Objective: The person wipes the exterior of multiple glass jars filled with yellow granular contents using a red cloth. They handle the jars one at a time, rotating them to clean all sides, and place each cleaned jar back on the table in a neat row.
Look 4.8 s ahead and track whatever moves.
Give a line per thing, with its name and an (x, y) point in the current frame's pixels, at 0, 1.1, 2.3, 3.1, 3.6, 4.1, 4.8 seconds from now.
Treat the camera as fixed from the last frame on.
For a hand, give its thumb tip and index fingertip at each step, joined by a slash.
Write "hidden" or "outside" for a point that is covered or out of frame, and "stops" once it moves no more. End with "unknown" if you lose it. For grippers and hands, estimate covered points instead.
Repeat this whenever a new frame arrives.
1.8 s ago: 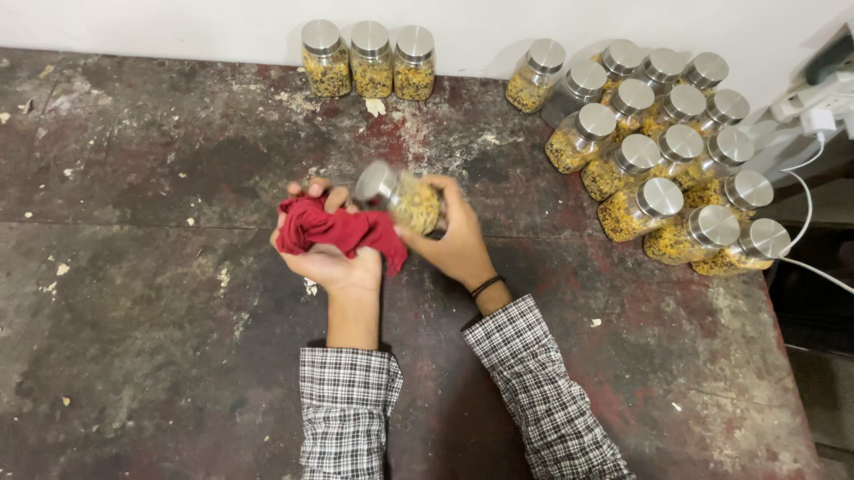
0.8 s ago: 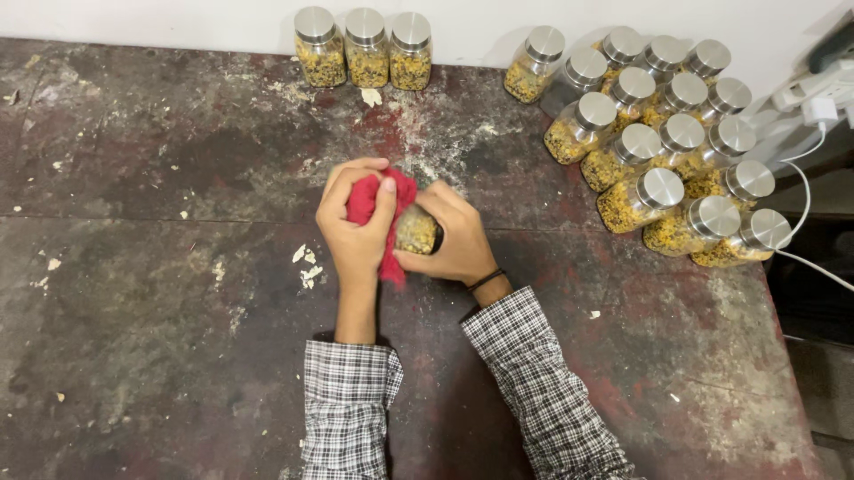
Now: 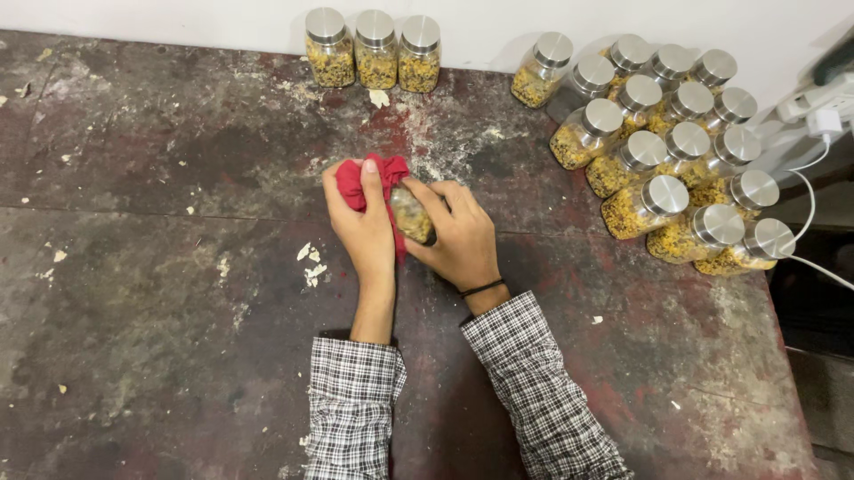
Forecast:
red cloth: (372, 187) (371, 185) (393, 191) (441, 217) (401, 209) (453, 174) (445, 174)
glass jar of yellow grains: (411, 213) (420, 201) (427, 174) (461, 163) (359, 156) (393, 171) (396, 185)
left hand: (366, 165)/(360, 166) (376, 181)/(362, 180) (383, 175)/(366, 143) (451, 207)/(418, 156) (344, 184)/(375, 156) (392, 181)/(393, 164) (380, 188)/(390, 166)
right hand: (403, 236)/(408, 181) (408, 215)/(426, 176) (421, 204)/(439, 161) (464, 177)/(480, 147) (388, 223)/(408, 153) (442, 187)/(461, 144) (452, 182)/(438, 162)

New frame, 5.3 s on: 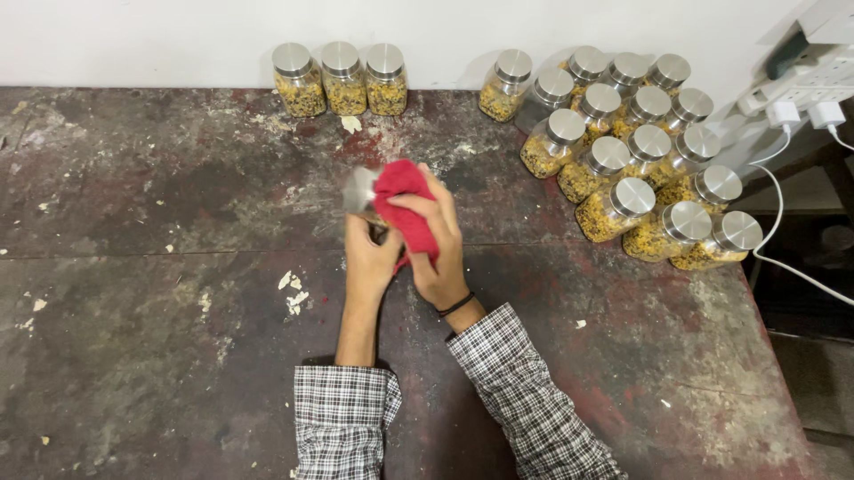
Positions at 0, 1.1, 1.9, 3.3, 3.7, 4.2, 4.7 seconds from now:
red cloth: (404, 204) (398, 213) (348, 257) (378, 261) (403, 236) (433, 205) (405, 216)
glass jar of yellow grains: (374, 203) (357, 195) (292, 111) (305, 114) stops
glass jar of yellow grains: (504, 85) (504, 85) (504, 85) (518, 82) (491, 98) (375, 200) (392, 212)
left hand: (397, 226)/(379, 193) (365, 215)/(371, 193) (319, 129)/(263, 91) (515, 117)/(528, 62) (506, 107)/(489, 58) (358, 206)/(329, 185) (412, 218)/(382, 183)
right hand: (409, 233)/(399, 198) (397, 233)/(398, 188) (348, 275)/(350, 227) (403, 240)/(403, 219) (392, 242)/(386, 225) (444, 189)/(438, 181) (398, 210)/(394, 209)

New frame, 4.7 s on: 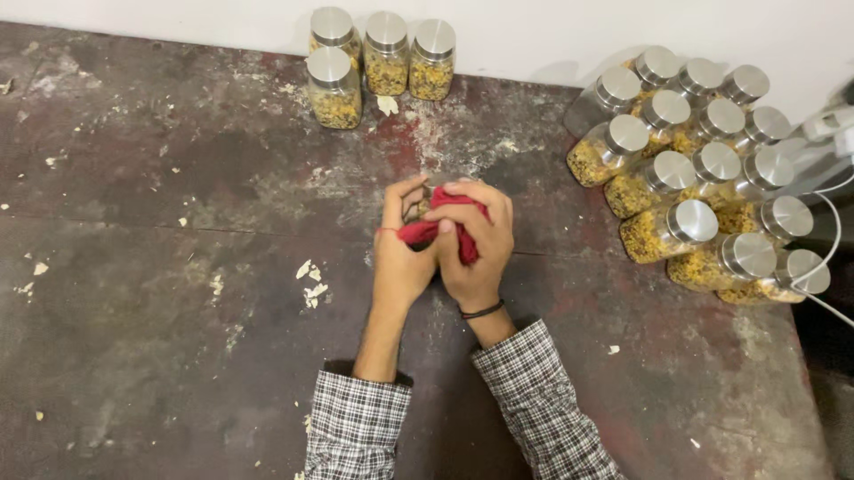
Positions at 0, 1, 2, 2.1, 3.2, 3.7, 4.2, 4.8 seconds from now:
red cloth: (448, 223) (453, 220) (470, 227) (482, 231) (454, 227) (448, 221) (430, 223) (490, 231)
glass jar of yellow grains: (427, 211) (434, 199) (433, 208) (447, 214) (414, 211) (414, 206) (387, 199) (439, 222)
left hand: (451, 222)/(421, 177) (454, 231)/(402, 176) (459, 234)/(402, 173) (467, 240)/(414, 179) (422, 217)/(393, 184) (439, 224)/(396, 180) (383, 207)/(368, 180) (435, 223)/(412, 177)
right hand: (441, 216)/(436, 213) (476, 209)/(469, 182) (490, 193)/(476, 184) (499, 188)/(484, 178) (489, 204)/(464, 179) (478, 212)/(459, 197) (444, 223)/(449, 180) (464, 204)/(448, 181)

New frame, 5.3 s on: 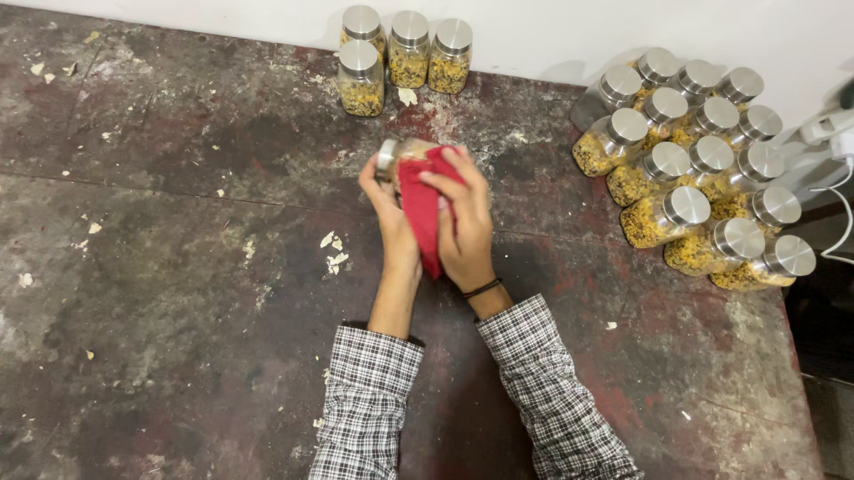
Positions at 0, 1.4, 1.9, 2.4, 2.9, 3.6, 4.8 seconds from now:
red cloth: (427, 203) (507, 225) (454, 196) (507, 202) (468, 181) (467, 188) (476, 191)
glass jar of yellow grains: (407, 165) (479, 210) (437, 163) (478, 196) (443, 166) (445, 172) (441, 193)
left hand: (424, 178)/(380, 150) (454, 202)/(458, 179) (423, 177)/(415, 149) (453, 189)/(467, 171) (446, 179)/(421, 155) (456, 193)/(429, 158) (457, 191)/(449, 177)
right hand: (446, 196)/(429, 172) (499, 187)/(474, 159) (455, 194)/(470, 154) (525, 180)/(484, 159) (461, 194)/(485, 142) (461, 191)/(483, 148) (478, 198)/(481, 167)

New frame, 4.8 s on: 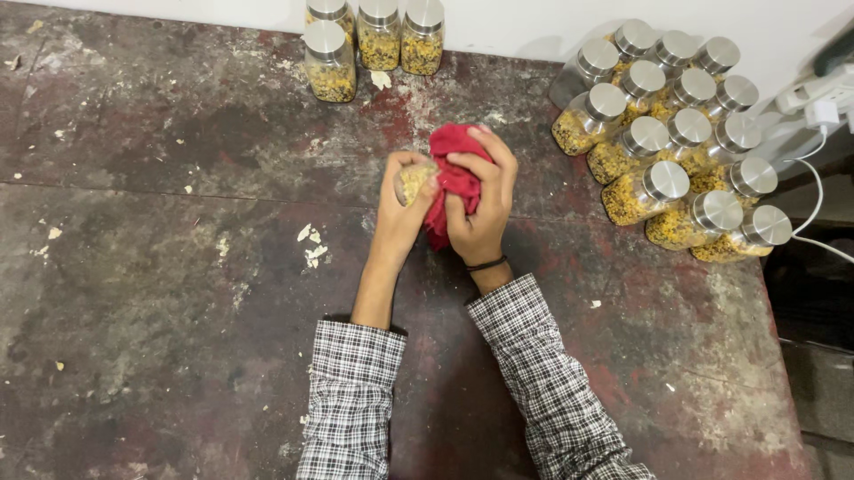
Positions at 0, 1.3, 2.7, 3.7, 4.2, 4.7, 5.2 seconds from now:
red cloth: (452, 176) (469, 199) (492, 193) (426, 160) (422, 179) (415, 190) (436, 167)
glass jar of yellow grains: (418, 180) (431, 179) (458, 204) (416, 152) (415, 158) (379, 149) (393, 150)
left hand: (434, 177)/(425, 163) (445, 181)/(410, 153) (447, 197)/(448, 171) (398, 174)/(400, 151) (397, 174)/(419, 158) (374, 162)/(382, 146) (399, 162)/(386, 146)
right hand: (455, 184)/(456, 151) (495, 162)/(495, 153) (498, 151)/(475, 147) (449, 170)/(440, 144) (438, 182)/(425, 171) (422, 194)/(418, 188) (442, 181)/(441, 127)

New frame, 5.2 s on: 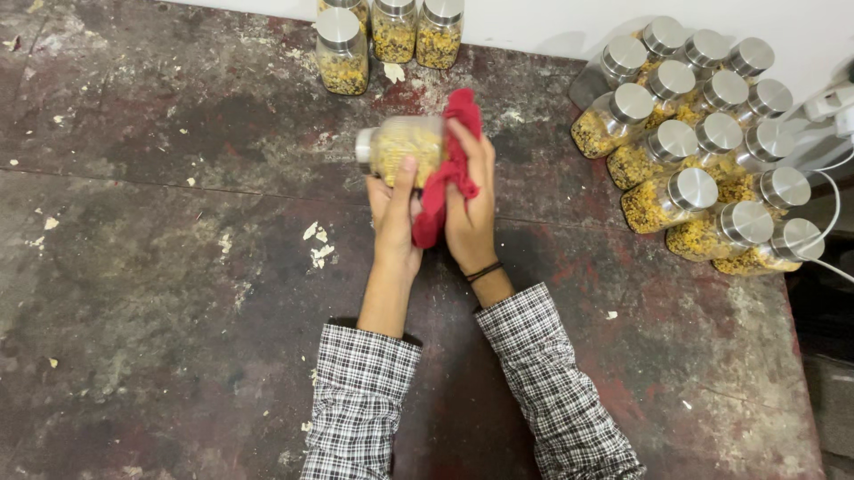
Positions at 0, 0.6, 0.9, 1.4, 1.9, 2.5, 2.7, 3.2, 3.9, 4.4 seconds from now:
red cloth: (447, 169) (482, 181) (449, 184) (477, 194) (415, 235) (405, 222) (407, 222) (426, 254) (412, 172) (486, 176)
glass jar of yellow grains: (402, 149) (443, 182) (415, 156) (443, 185) (393, 102) (390, 47) (384, 56) stops
empty glass jar with steel lid: (608, 72) (608, 72) (608, 72) (608, 72) (608, 72) (608, 72) (608, 72) (608, 72) (598, 40) (396, 186)
left hand: (408, 163)/(394, 145) (444, 180)/(436, 155) (425, 171)/(377, 140) (464, 203)/(431, 154) (422, 117)/(349, 75) (395, 75)/outside (389, 81)/(379, 6) (518, 74)/(527, 31) (607, 48)/(598, 1) (370, 174)/(358, 141)
right hand: (453, 184)/(455, 127) (510, 156)/(497, 136) (471, 154)/(452, 129) (496, 155)/(484, 139) (412, 193)/(414, 177) (406, 185)/(407, 177) (407, 185)/(409, 178) (406, 192)/(414, 165) (426, 183)/(423, 163) (508, 154)/(503, 136)

